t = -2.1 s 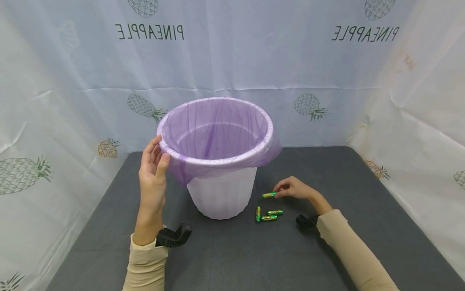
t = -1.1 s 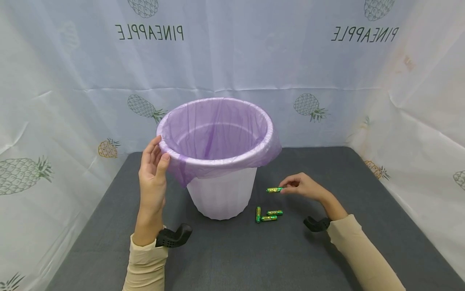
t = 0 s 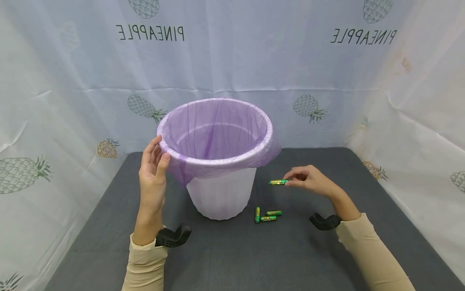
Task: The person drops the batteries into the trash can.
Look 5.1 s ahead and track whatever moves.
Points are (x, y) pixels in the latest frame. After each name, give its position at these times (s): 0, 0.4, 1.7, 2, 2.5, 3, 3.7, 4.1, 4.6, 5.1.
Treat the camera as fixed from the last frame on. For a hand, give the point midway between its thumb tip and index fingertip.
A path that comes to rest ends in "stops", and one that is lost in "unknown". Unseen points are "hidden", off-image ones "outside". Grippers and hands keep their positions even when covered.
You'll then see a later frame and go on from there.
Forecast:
green and yellow battery: (278, 183) (280, 180) (283, 166) (283, 161) (281, 154) (276, 147) (267, 133) (263, 129) (244, 147) hidden
right hand: (288, 185) (290, 182) (295, 170) (294, 164) (292, 157) (287, 149) (278, 135) (274, 131) (277, 131) (286, 147)

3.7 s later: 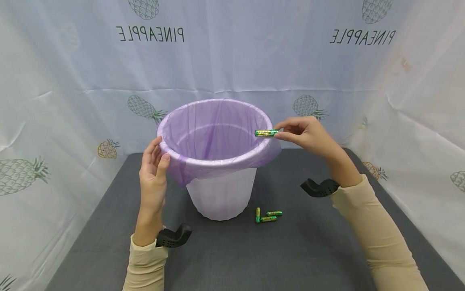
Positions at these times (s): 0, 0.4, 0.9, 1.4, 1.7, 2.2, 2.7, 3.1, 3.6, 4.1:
green and yellow battery: (267, 133) (263, 129) (244, 148) hidden hidden hidden hidden hidden hidden hidden
right hand: (277, 135) (274, 132) (276, 131) (286, 147) (286, 160) (284, 169) (283, 183) (282, 191) (281, 199) (279, 205)

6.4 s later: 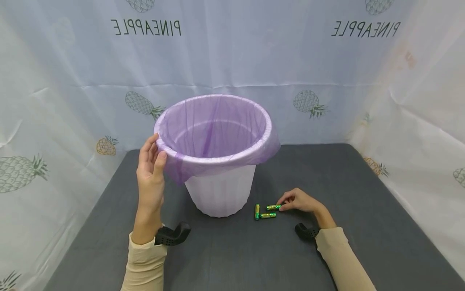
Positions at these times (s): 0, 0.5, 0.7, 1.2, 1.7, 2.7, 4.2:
green and yellow battery: (274, 207) (274, 203) (274, 202) (275, 195) (279, 187) (284, 172) (285, 156)
right hand: (280, 211) (281, 207) (280, 205) (283, 199) (287, 190) (293, 176) (296, 159)

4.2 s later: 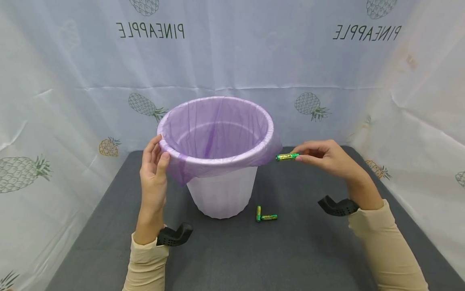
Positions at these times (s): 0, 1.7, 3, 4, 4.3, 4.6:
green and yellow battery: (287, 157) (280, 141) (261, 132) hidden hidden hidden
right hand: (298, 160) (291, 143) (271, 134) (282, 146) (285, 158) (284, 166)

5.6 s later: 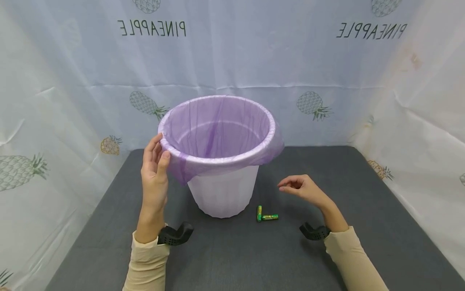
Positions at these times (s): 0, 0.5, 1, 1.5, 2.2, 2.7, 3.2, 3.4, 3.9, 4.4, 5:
green and yellow battery: (270, 217) (270, 217) (270, 217) (270, 217) (270, 217) (270, 217) (270, 215) (270, 212) (273, 203) (275, 194) (276, 189)
right hand: (282, 191) (280, 200) (279, 207) (277, 216) (276, 217) (277, 218) (276, 216) (276, 213) (279, 205) (281, 196) (284, 191)

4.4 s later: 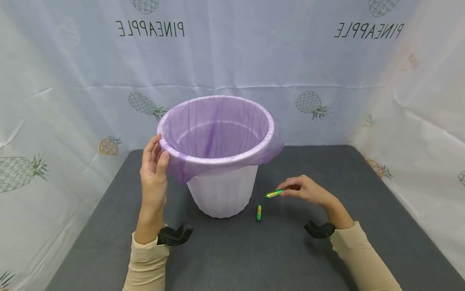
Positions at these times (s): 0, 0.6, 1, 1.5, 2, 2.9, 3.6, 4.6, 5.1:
green and yellow battery: (274, 194) (276, 189) (277, 186) (279, 181) (281, 174) (283, 161) (282, 154) (277, 145) (268, 138)
right hand: (281, 196) (284, 191) (285, 188) (287, 183) (290, 176) (293, 164) (291, 157) (286, 146) (277, 140)

